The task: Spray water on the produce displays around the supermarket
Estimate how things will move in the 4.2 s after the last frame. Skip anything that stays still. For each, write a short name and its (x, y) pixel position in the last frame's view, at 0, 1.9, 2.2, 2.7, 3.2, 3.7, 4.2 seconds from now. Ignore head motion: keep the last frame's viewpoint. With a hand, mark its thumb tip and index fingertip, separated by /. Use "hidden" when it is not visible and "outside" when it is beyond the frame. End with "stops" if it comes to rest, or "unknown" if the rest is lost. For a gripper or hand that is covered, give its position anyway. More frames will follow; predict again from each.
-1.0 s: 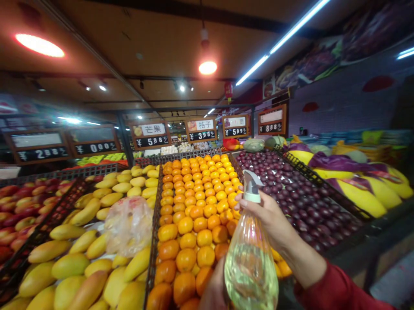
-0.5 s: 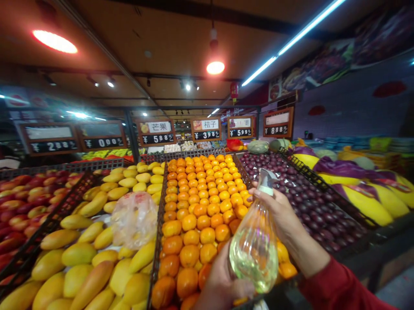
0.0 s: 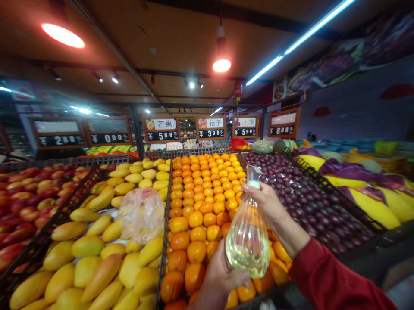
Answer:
clear yellowish spray bottle: (248, 232) (219, 253) (245, 260) (385, 307) outside (390, 250) (352, 218)
right hand: (241, 185)/(245, 186) (203, 219)/(208, 209) (229, 220)/(233, 210) (344, 238)/(337, 225) outside (351, 207)/(348, 200) (325, 183)/(327, 183)

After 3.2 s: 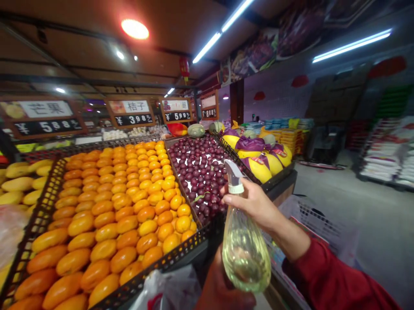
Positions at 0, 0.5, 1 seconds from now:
clear yellowish spray bottle: (243, 239) (219, 205) (211, 186)
left hand: (255, 304)/(248, 251) (231, 241)/(226, 215) (217, 213)/(215, 195)
right hand: (220, 198)/(225, 191) (197, 179)/(200, 173) (192, 161)/(199, 160)

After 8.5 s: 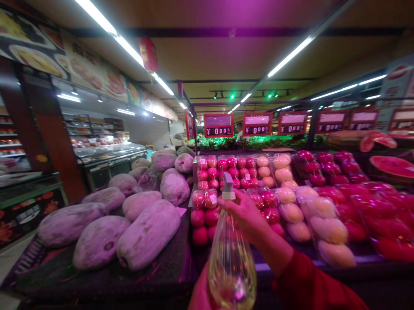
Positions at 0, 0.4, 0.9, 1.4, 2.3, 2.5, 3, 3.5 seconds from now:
clear yellowish spray bottle: (231, 254) (273, 254) (313, 253) (354, 254) outside outside outside (380, 283)
left hand: outside/(226, 258) outside/(262, 253) outside/(289, 247) outside/(334, 245) outside outside outside outside/(361, 280)
right hand: (216, 199)/(220, 198) (255, 197)/(254, 196) (299, 195)/(296, 196) (337, 194)/(328, 191) outside outside outside (360, 223)/(349, 219)

